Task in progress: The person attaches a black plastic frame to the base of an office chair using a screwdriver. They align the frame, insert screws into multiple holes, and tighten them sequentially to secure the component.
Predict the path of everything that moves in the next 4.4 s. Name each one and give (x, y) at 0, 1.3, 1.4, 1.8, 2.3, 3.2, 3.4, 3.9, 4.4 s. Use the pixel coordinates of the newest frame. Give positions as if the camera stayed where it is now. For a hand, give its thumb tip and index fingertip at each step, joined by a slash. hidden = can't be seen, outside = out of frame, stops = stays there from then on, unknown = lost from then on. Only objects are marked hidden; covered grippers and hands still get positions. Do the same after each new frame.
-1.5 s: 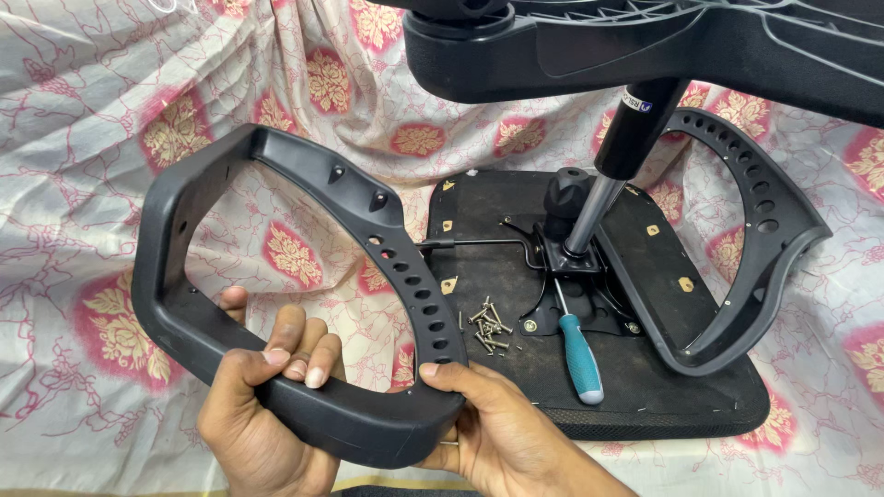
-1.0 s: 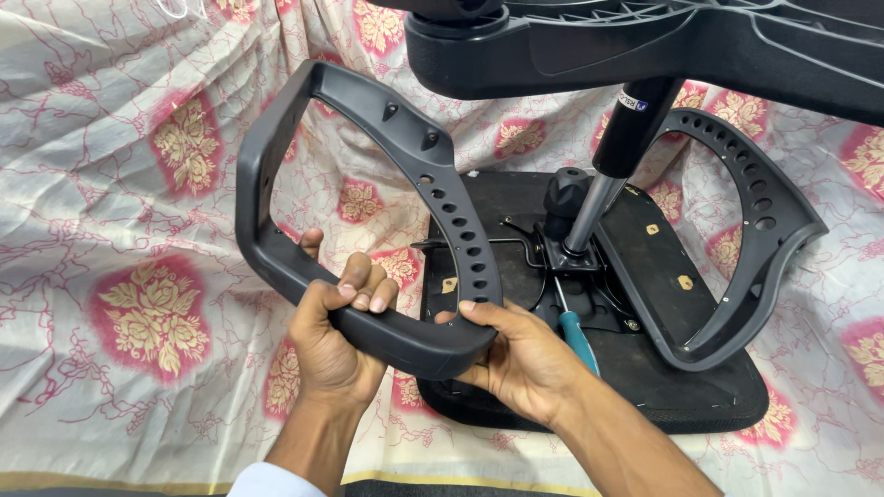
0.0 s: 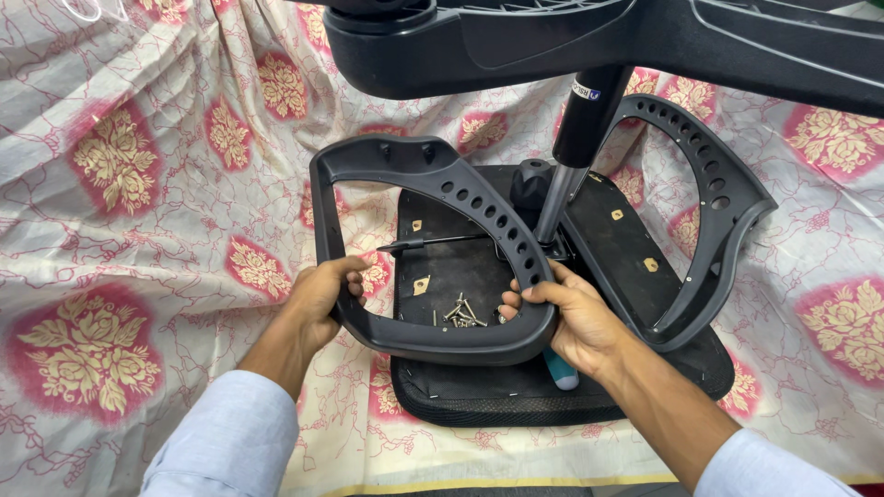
black plastic armrest frame: (453, 186) (428, 218) (429, 218) (449, 212) stops
teal-handled screwdriver: (557, 363) (557, 363) (557, 363) (552, 334) (608, 326) (538, 226) (538, 249) (553, 236) (541, 231)
left hand: (366, 259)/(362, 263) (399, 317)/(388, 326) (398, 317)/(338, 313) (415, 308)/(419, 294) (397, 287)/(403, 281) (450, 322)/(453, 303) (457, 332)/(451, 318) (461, 327)/(470, 313) (468, 325)/(474, 312)
right hand: (527, 294)/(522, 261) (583, 282)/(561, 294) (556, 317)/(559, 298) (547, 337)/(562, 311) (602, 334)/(604, 341) (504, 265)/(503, 246) (514, 278)/(518, 265) (521, 268)/(525, 249) (510, 266)/(512, 245)

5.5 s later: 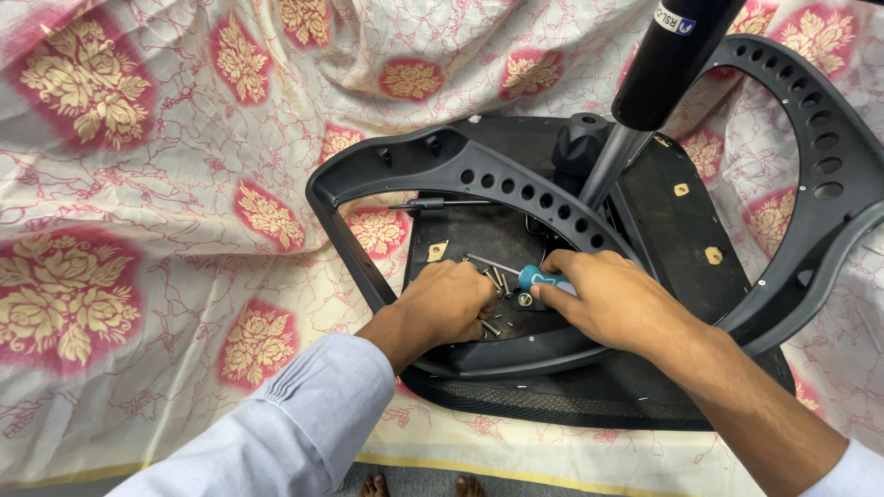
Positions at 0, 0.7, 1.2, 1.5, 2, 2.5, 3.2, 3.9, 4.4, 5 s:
teal-handled screwdriver: (532, 279) (535, 270) (533, 264) (534, 255) (583, 206) (615, 221) (624, 206) (632, 219) (652, 212) (660, 211)
small silver screw: hidden hidden hidden hidden (537, 257) (541, 258) (574, 249) (581, 247) (573, 248) (579, 252)
short metal bolt: hidden (461, 239) (458, 231) (456, 217) (423, 284) stops
left hand: (470, 322)/(481, 317) (474, 309)/(477, 301) (465, 304)/(466, 304) (481, 292)/(465, 302) (539, 262)/(535, 287) (547, 255)/(545, 268) (572, 253)/(573, 239) (579, 254)/(578, 245) stops
right hand: (532, 292)/(547, 276) (531, 280)/(544, 278) (529, 277)/(541, 269) (537, 272)/(546, 267) (608, 218)/(585, 215) (639, 234)/(622, 226) (650, 228)/(665, 199) (661, 242)/(675, 207) (684, 240)/(696, 202) (689, 240)/(702, 204)

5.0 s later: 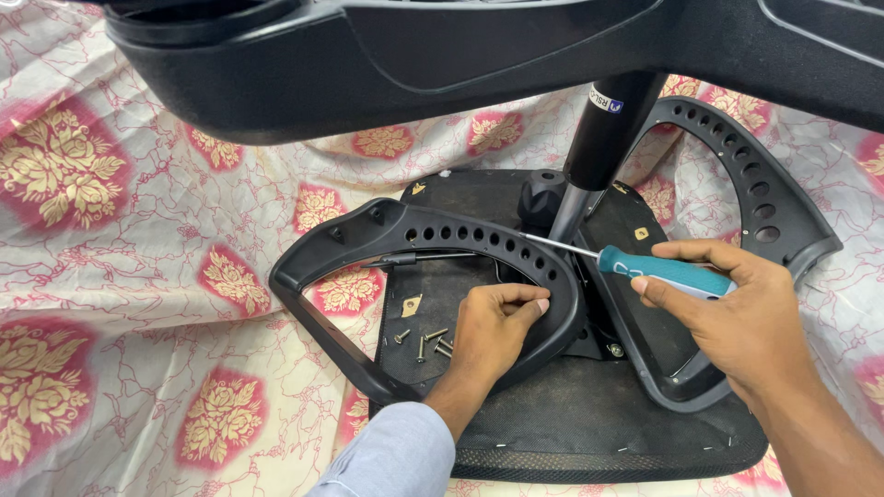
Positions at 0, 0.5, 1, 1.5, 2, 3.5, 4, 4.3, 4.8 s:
teal-handled screwdriver: (616, 261) (612, 266) (591, 234) (546, 219) (547, 218) (521, 225) (513, 242) (512, 239) (510, 231)
left hand: (544, 305)/(545, 296) (550, 300)/(548, 296) (549, 302)/(554, 301) (539, 305)/(550, 299) (538, 304)/(547, 302) (543, 308)/(549, 300) (544, 306)/(555, 312) stops
right hand: (643, 288)/(652, 254) (640, 291)/(652, 258) (609, 216)/(646, 157) (535, 205)/(553, 96) (532, 203)/(549, 93) (493, 204)/(462, 141) (503, 231)/(443, 169) (467, 234)/(442, 171) (472, 177)/(441, 153)

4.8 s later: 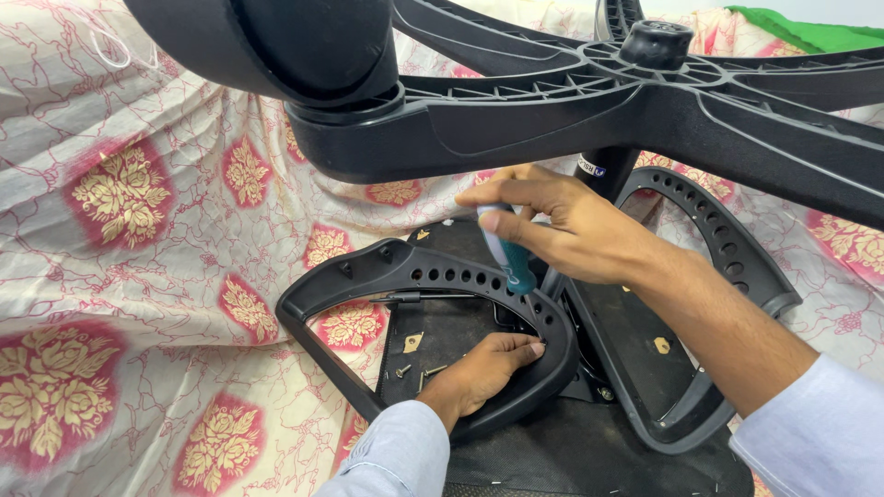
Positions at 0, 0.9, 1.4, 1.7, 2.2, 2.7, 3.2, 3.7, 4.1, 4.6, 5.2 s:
teal-handled screwdriver: (515, 269) (522, 270) (534, 267) (537, 278) (530, 274) (527, 273) (511, 283) (503, 282) (499, 291) (505, 287) (484, 301)
left hand: (540, 348)/(552, 351) (553, 358)/(537, 367) (552, 358)/(534, 362) (551, 356)/(529, 360) (550, 355)/(526, 360) (549, 354)/(525, 359) (550, 355)/(533, 360) (548, 352)/(534, 359) (548, 353)/(538, 358) (549, 357)/(533, 357) (551, 359)/(543, 359)
right hand: (486, 223)/(459, 203) (502, 218)/(473, 197) (525, 208)/(492, 196) (508, 254)/(498, 224) (498, 236)/(492, 218) (496, 250)/(480, 215) (470, 262)/(454, 234) (469, 244)/(442, 226) (454, 272)/(442, 245) (453, 257)/(446, 244) (436, 271)/(404, 251)

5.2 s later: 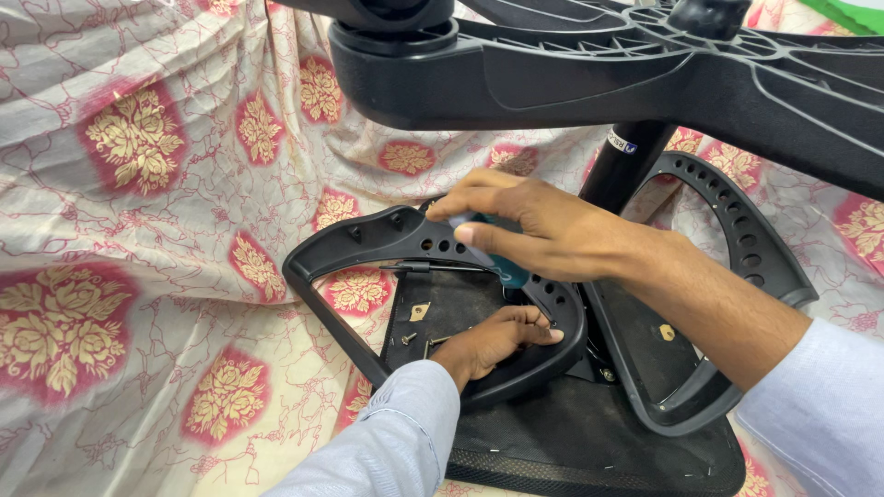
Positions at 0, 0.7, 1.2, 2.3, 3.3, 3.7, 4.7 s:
black plastic armrest frame: (435, 242) (435, 242) (435, 242) (435, 242) (435, 242) (433, 240) (501, 255)
teal-handled screwdriver: (508, 271) (543, 251) (533, 250) (526, 249) (535, 258) (541, 219) (516, 288)
small silver screw: (554, 324) (556, 328) (554, 318) (555, 317) (556, 330) (533, 312) hidden
left hand: (560, 337)/(552, 337) (565, 342)/(541, 338) (559, 329)/(538, 330) (560, 327)/(541, 328) (562, 340)/(547, 343) (570, 351)/(530, 336) (378, 447)/(401, 409)
right hand: (462, 236)/(429, 213) (508, 226)/(501, 182) (518, 216)/(470, 179) (516, 253)/(475, 198) (513, 272)/(473, 198) (525, 205)/(541, 104) (508, 274)/(543, 219)

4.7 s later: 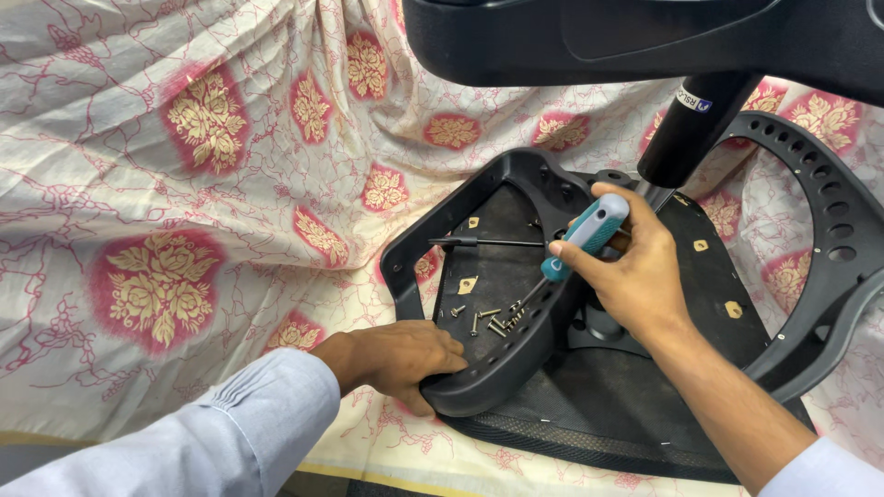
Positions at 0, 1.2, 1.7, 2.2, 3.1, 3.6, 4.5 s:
teal-handled screwdriver: (564, 262) (598, 265) (630, 266) (641, 265) (579, 273) (564, 289) (571, 320)
small silver screw: hidden hidden hidden hidden (467, 290) (491, 307) (503, 314)
left hand: (426, 416)/(448, 381) (498, 318)/(507, 301) (547, 350)/(550, 348) (563, 353)/(554, 351) (461, 291)/(467, 295) (486, 310)/(492, 317) (495, 320)/(502, 322)
right hand: (554, 247)/(593, 189) (601, 252)/(648, 225) (648, 254)/(699, 232) (651, 256)/(707, 228) (589, 269)/(639, 233) (578, 289)/(621, 255) (587, 322)/(644, 309)

